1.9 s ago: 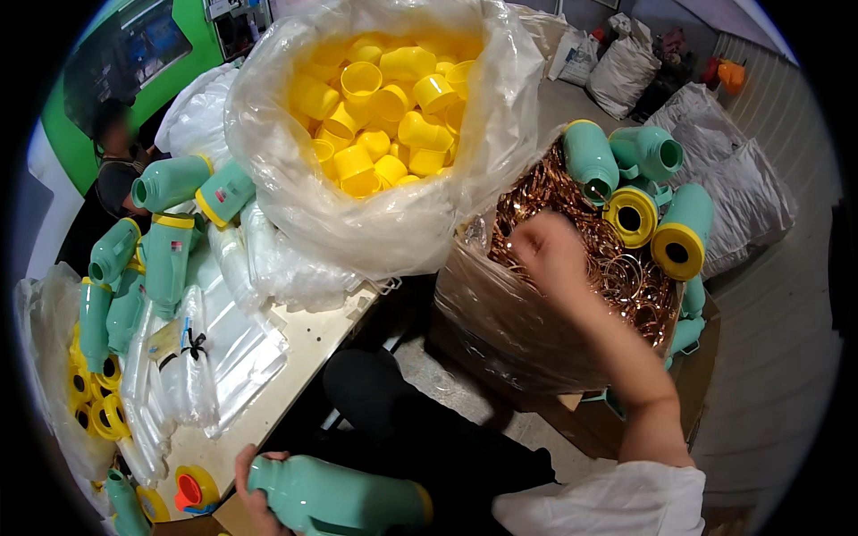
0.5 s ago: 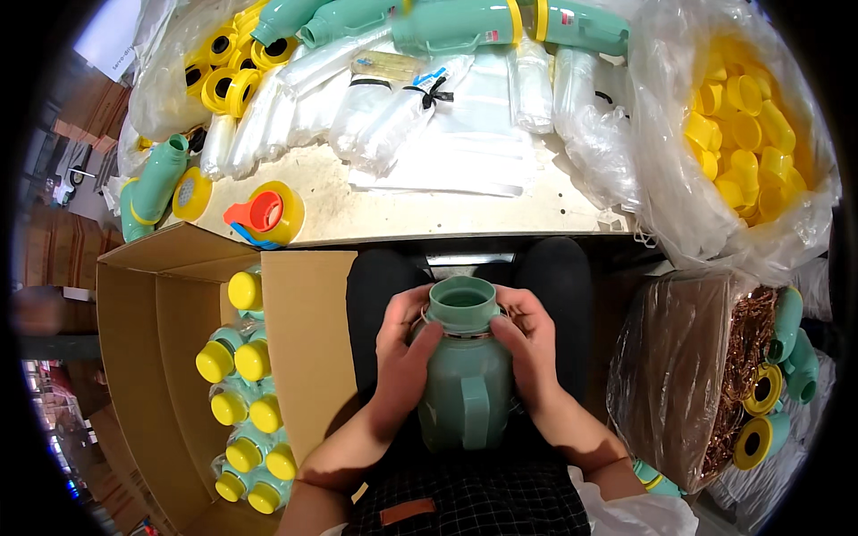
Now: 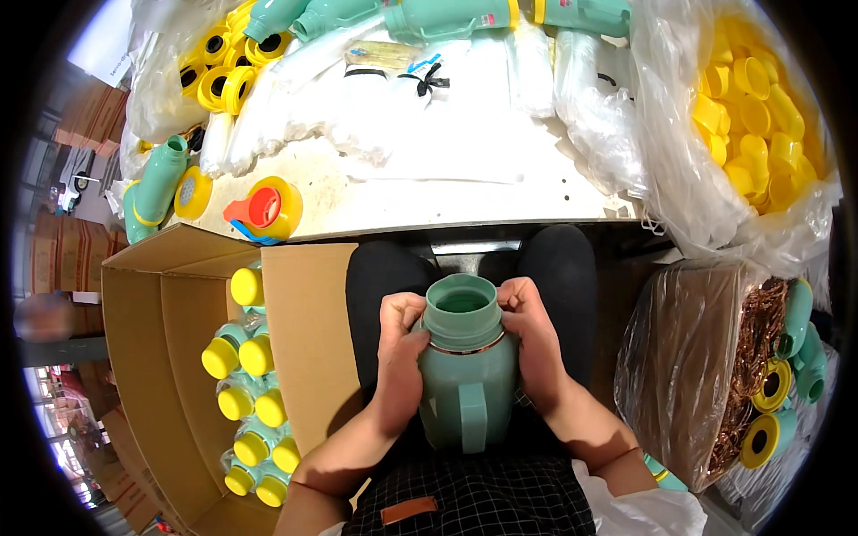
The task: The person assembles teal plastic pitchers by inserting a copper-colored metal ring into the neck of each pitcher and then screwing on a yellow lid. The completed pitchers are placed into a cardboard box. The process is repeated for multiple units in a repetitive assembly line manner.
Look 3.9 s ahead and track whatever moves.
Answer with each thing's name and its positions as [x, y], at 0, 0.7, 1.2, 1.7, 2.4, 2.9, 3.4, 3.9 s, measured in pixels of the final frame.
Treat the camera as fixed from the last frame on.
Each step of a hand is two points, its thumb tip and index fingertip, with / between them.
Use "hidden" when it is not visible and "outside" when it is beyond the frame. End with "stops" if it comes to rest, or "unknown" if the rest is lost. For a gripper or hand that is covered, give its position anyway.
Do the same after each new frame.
teal pitcher with yellow base: [468, 375] [509, 372] [462, 313] [399, 262] [532, 350] [535, 325] [535, 325] [482, 322]
copper ring: [465, 343] [508, 358] [491, 387] [447, 342] hidden hidden hidden hidden
yellow lid: hidden hidden [728, 142] [677, 191] hidden hidden hidden hidden
clear plastic bag: hidden hidden hidden hidden hidden [465, 121] [514, 172] [514, 265]
left hand: [427, 334]/[426, 305] [400, 301]/[407, 291] [433, 343]/[433, 322] [385, 298]/[385, 277] [498, 398]/[521, 377] [443, 128]/[446, 137] [467, 181]/[488, 210] [435, 333]/[416, 290]
right hand: [501, 318]/[497, 302] [510, 352]/[540, 265] [701, 153]/[719, 140] [685, 211]/[696, 186] [573, 331]/[552, 262] [536, 231]/[530, 238] [581, 205]/[585, 202] [556, 361]/[548, 347]

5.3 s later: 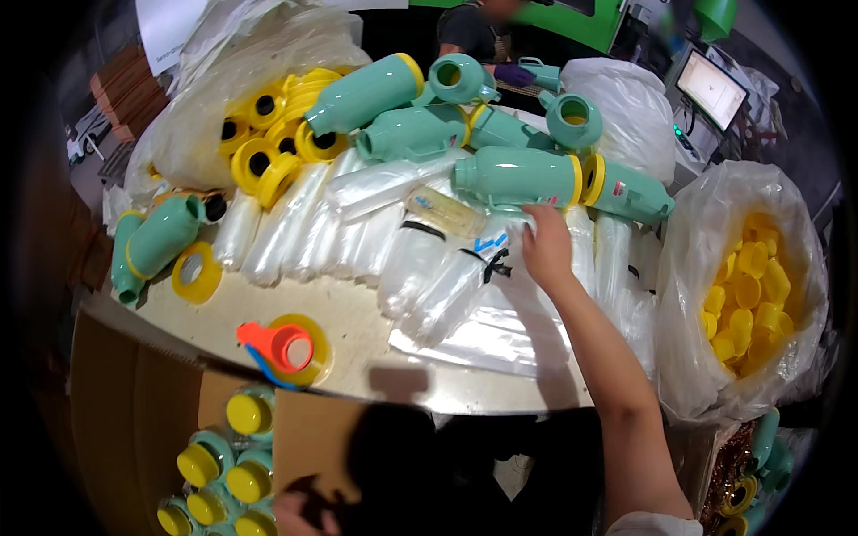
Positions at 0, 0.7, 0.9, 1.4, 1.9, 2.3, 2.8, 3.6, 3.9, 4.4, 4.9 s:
teal pitcher with yellow base: [519, 178] [500, 490] [500, 523] [504, 527] outside [506, 535] outside outside [499, 493] [483, 460] [442, 444]
copper ring: hidden hidden hidden hidden [503, 497] [507, 508] [511, 516] [544, 531] [497, 534] [516, 510] hidden
yellow lid: hidden hidden hidden hidden hidden hidden hidden hidden hidden [706, 322] outside
left hand: [322, 507]/[305, 492] [480, 470]/[463, 401] [508, 475]/[497, 421] [508, 479]/[502, 436] [510, 497]/[500, 450] [496, 502]/[495, 470] [500, 514]/[500, 475] [471, 480]/[460, 448] [448, 504]/[463, 491] [462, 493]/[461, 472] [406, 488]/[403, 456]
right hand: [524, 224]/[530, 211] outside/[494, 532] [644, 500]/[646, 496] [729, 462]/[730, 463] [524, 458]/[512, 453] [539, 487]/[517, 471] [538, 503]/[531, 483] [540, 528]/[556, 473] outside [713, 311]/[723, 313] [547, 527]/[566, 476]

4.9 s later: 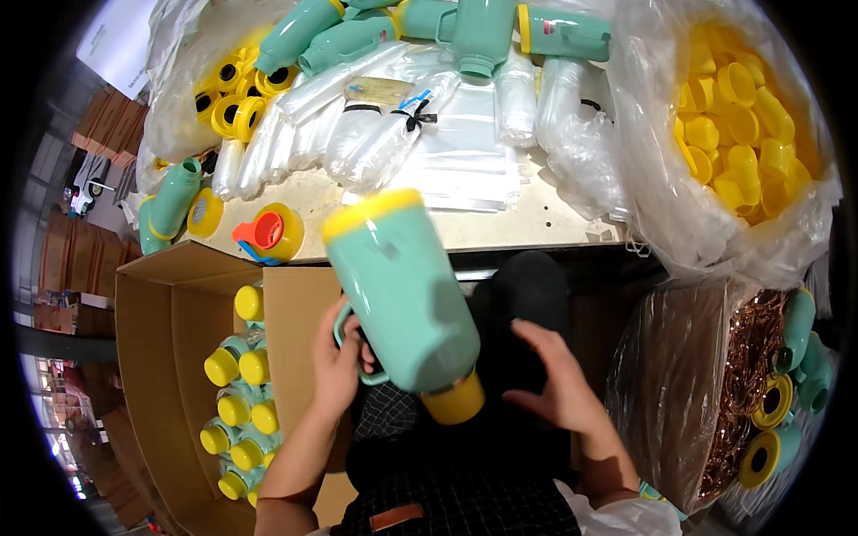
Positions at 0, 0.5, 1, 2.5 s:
teal pitcher with yellow base: [402, 295] [505, 365] [509, 363] [173, 395]
yellow lid: [453, 398] hidden hidden [201, 410]
clear plastic bag: hidden [465, 160] [494, 188] [150, 395]
left hand: [355, 331]/[352, 299] [473, 214]/[472, 204] [474, 204]/[481, 216] [202, 436]/[214, 433]
right hand: [510, 390]/[523, 323] [567, 346]/[548, 280] [497, 239]/[503, 227] [217, 444]/[182, 386]

